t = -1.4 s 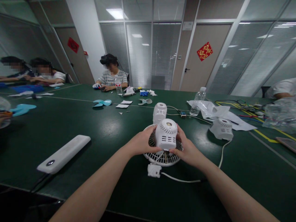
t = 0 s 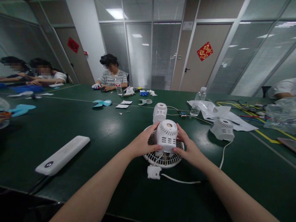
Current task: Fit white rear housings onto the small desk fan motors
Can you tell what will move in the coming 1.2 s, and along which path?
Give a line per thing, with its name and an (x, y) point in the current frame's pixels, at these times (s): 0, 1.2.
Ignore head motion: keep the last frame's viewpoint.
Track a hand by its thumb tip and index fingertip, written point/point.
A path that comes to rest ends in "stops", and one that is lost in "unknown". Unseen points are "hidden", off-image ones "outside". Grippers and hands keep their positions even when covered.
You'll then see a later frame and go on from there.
left hand: (161, 147)/(159, 122) (151, 131)/(150, 120)
right hand: (173, 148)/(177, 124) (167, 155)/(178, 126)

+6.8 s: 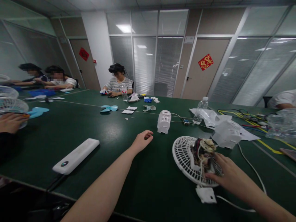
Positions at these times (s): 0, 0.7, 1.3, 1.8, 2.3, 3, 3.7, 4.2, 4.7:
white desk fan grille with motor: hidden (166, 151) (166, 150) (166, 150) (167, 153) (170, 156) stops
white vented rear housing: (164, 119) (164, 119) (165, 116) (180, 111) (173, 137) (173, 139) stops
left hand: (152, 137)/(153, 133) (155, 139)/(156, 133) (155, 138)/(156, 133) (155, 138)/(156, 133) (158, 138)/(157, 134) (167, 152)/(164, 129) (167, 151)/(165, 131) stops

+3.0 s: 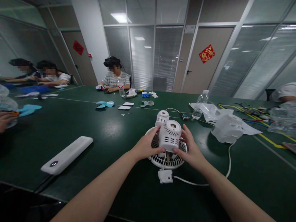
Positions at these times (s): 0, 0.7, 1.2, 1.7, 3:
right hand: (174, 148)/(183, 125) (174, 150)/(178, 128) (174, 150)/(177, 130) (175, 151)/(177, 131) (176, 151)/(179, 129)

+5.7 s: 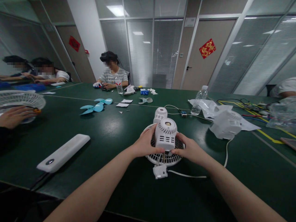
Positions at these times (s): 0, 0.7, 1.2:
right hand: (171, 151)/(172, 134) (172, 148)/(173, 128) (183, 134)/(181, 123)

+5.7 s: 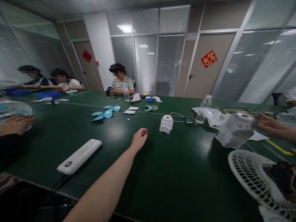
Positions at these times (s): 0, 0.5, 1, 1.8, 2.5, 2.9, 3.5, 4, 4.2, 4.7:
white desk fan grille with motor: (271, 184) (271, 184) (225, 172) (165, 151) (167, 151) (168, 151) (169, 155) stops
white vented rear housing: (166, 123) (166, 123) (166, 123) (166, 123) (165, 122) (183, 118) (174, 138) (171, 140) stops
left hand: (147, 134)/(148, 131) (147, 135)/(148, 131) (148, 135)/(149, 132) (154, 137)/(156, 132) (155, 137)/(157, 133) (156, 137)/(157, 133) (157, 134)/(158, 128) (168, 153)/(165, 129) stops

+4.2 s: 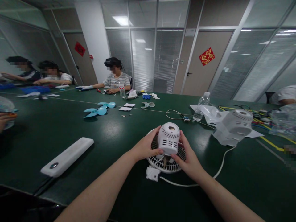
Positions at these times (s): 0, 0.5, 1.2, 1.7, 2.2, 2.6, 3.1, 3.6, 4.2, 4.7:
right hand: (172, 153)/(181, 132) (174, 155)/(181, 131) (174, 156)/(181, 131) (174, 156)/(179, 133) (174, 154)/(178, 133) (175, 154)/(178, 133) (176, 156)/(176, 138) (174, 156)/(176, 139) (172, 156)/(177, 134) (173, 155)/(178, 133)

